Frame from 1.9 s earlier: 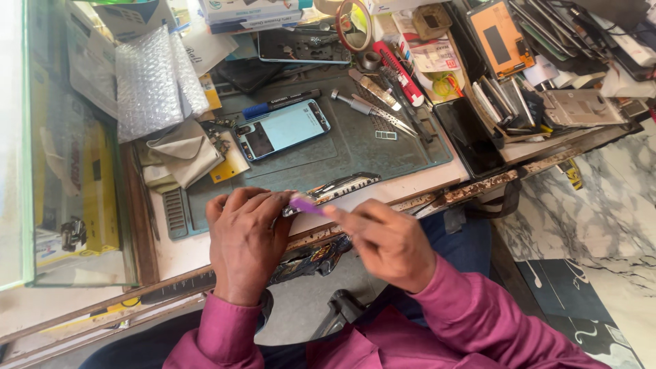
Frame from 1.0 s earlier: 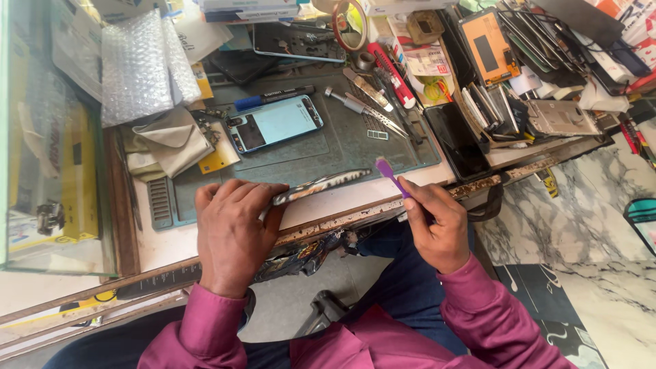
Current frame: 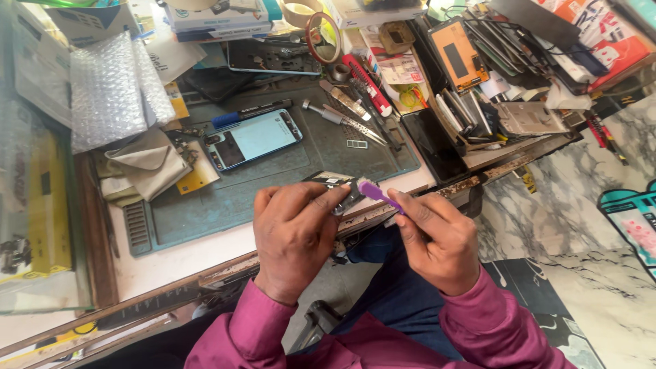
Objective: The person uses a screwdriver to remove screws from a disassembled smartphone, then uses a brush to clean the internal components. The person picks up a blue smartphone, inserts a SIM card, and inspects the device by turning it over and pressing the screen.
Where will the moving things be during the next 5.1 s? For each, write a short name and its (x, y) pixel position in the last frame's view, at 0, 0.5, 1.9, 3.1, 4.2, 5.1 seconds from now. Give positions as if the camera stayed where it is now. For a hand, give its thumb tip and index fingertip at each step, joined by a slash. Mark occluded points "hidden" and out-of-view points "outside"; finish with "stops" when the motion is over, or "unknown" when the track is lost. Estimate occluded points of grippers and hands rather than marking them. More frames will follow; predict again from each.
smartphone body with black screen: (340, 191) (344, 193) (329, 194) (305, 193) (312, 195) (304, 198)
purple toothbrush: (396, 205) (409, 199) (396, 187) (350, 201) (319, 216) (356, 198)
left hand: (328, 210)/(345, 188) (329, 216)/(348, 191) (298, 206)/(296, 197) (285, 204)/(282, 197) (285, 208)/(281, 203) (282, 209)/(281, 202)
right hand: (394, 217)/(390, 188) (412, 211)/(411, 186) (367, 194)/(361, 176) (359, 209)/(355, 193) (345, 221)/(337, 198) (359, 208)/(353, 189)

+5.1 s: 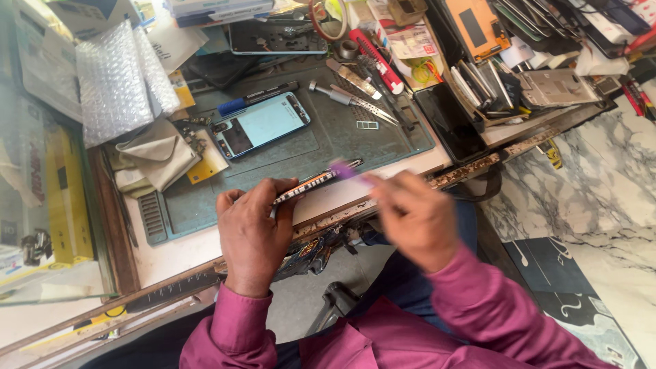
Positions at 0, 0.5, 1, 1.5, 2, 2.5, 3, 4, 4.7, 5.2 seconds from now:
smartphone body with black screen: (314, 183) (316, 183) (299, 197) (321, 190) (328, 195) (328, 197) (333, 201) (333, 200) (340, 204) (345, 185)
purple toothbrush: (367, 181) (396, 179) (400, 195) (363, 206) (373, 207) (385, 195) (383, 211) (398, 192) (403, 237) (419, 181)
left hand: (293, 196)/(291, 189) (302, 195)/(291, 189) (302, 198)/(294, 189) (322, 206)/(327, 173) (324, 210)/(333, 173) (316, 216)/(332, 176) (315, 223)/(341, 182) (315, 220)/(339, 185) (318, 222)/(335, 165) (306, 195)/(313, 174)
right hand: (371, 192)/(363, 172) (401, 188)/(399, 170) (401, 202)/(400, 182) (371, 215)/(364, 194) (380, 216)/(376, 194) (395, 204)/(387, 186) (388, 218)/(382, 200) (402, 204)/(398, 188) (376, 218)/(377, 186) (386, 185)/(379, 168)

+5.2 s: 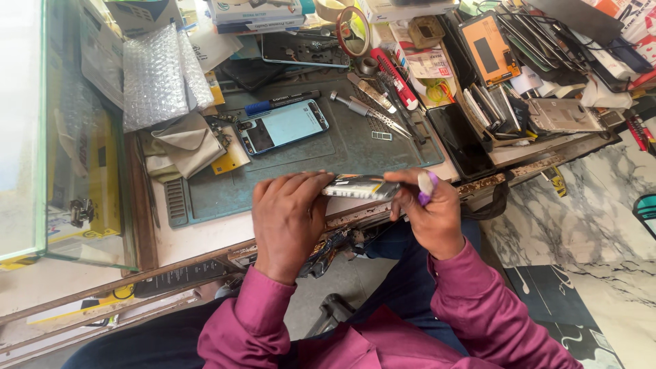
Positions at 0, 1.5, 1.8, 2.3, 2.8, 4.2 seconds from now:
smartphone body with black screen: (357, 187) (336, 182) (337, 180) stops
purple toothbrush: (426, 189) (383, 189) (419, 180) (409, 183) (396, 113) (386, 94)
blue phone back cover: (283, 126) (283, 126) (283, 126) (283, 126) (283, 126) (308, 130)
left hand: (320, 193)/(329, 173) (322, 191)/(317, 184) (318, 189)/(315, 182) (318, 190)/(315, 182) (314, 191)/(316, 178) (309, 199)/(317, 177)
right hand: (396, 190)/(390, 174) (402, 192)/(410, 185) (419, 186)/(420, 184) (415, 186)/(412, 189) (405, 123)/(404, 110) (326, 148)/(323, 112)

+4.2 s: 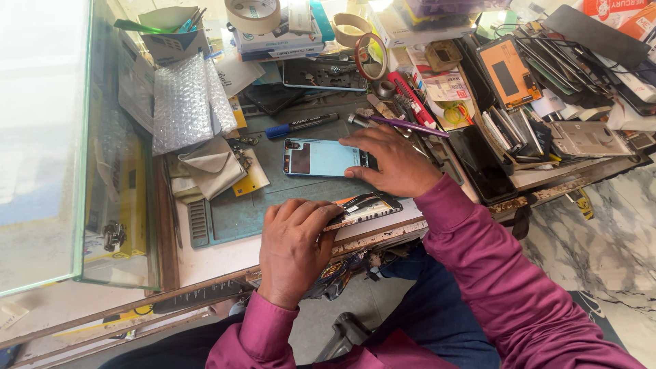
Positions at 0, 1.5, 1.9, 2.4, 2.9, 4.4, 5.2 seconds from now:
smartphone body with black screen: (361, 209) (354, 208) (346, 204) (351, 202) (350, 198) (351, 225) (355, 225)
blue phone back cover: (328, 159) (335, 168) (343, 178) (352, 194) (349, 193) (351, 228) (356, 227)
left hand: (328, 230)/(337, 208) (331, 222)/(321, 201) (333, 211)/(285, 175) (331, 206)/(304, 180) (325, 199)/(304, 183) (373, 239)/(308, 177) (375, 241)/(313, 177)
right hand: (345, 176)/(343, 141) (359, 176)/(346, 137) (378, 182)/(367, 168) (386, 210)/(371, 191) (372, 209)/(354, 186) (391, 265)/(367, 228) (391, 266)/(371, 228)

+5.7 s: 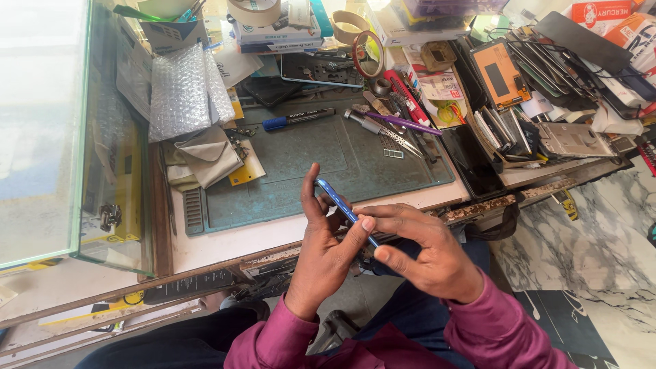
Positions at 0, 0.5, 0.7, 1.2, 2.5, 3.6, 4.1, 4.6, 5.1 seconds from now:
smartphone body with black screen: (347, 215) (357, 214) (355, 216) (355, 229) (322, 248) (346, 259) (359, 264) (366, 267) (371, 303)
blue phone back cover: (348, 212) (363, 206) (359, 207) (357, 227) (319, 249) (343, 259) (359, 269) (365, 275) (354, 304)
left hand: (368, 222)/(311, 165) (389, 242)/(334, 178) (387, 240)/(333, 178) (362, 217)/(304, 172) (289, 226)/(309, 216) (336, 250)/(340, 238) (350, 237)/(348, 246) (364, 240)/(353, 252) (367, 250)/(383, 238)
right hand: (378, 252)/(366, 220) (356, 219)/(363, 184) (357, 217)/(360, 188) (365, 265)/(372, 208) (332, 298)/(371, 292) (342, 286)/(381, 284) (362, 247)/(383, 264) (362, 259)/(378, 265) (391, 316)/(372, 256)

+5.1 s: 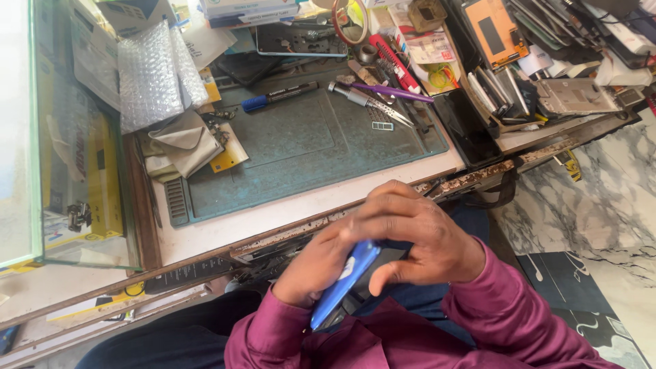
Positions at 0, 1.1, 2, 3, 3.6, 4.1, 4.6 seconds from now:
smartphone body with black screen: (361, 279) (300, 190) (265, 146) (268, 153) stops
SIM card tray: (382, 126) (382, 126) (351, 140) (320, 181) (314, 168) (316, 179) hidden
left hand: (356, 226)/(374, 213) (296, 198)/(302, 183) (285, 146)/(256, 113) (292, 151)/(249, 120) (276, 150)/(232, 121) (284, 152)/(238, 121) (284, 151)/(242, 122)
right hand: (379, 291)/(357, 232) (369, 165)/(369, 157) (356, 147)/(364, 142) (321, 185)/(318, 178) (329, 167)/(324, 171) (325, 182)/(328, 186) (320, 184)/(319, 188)

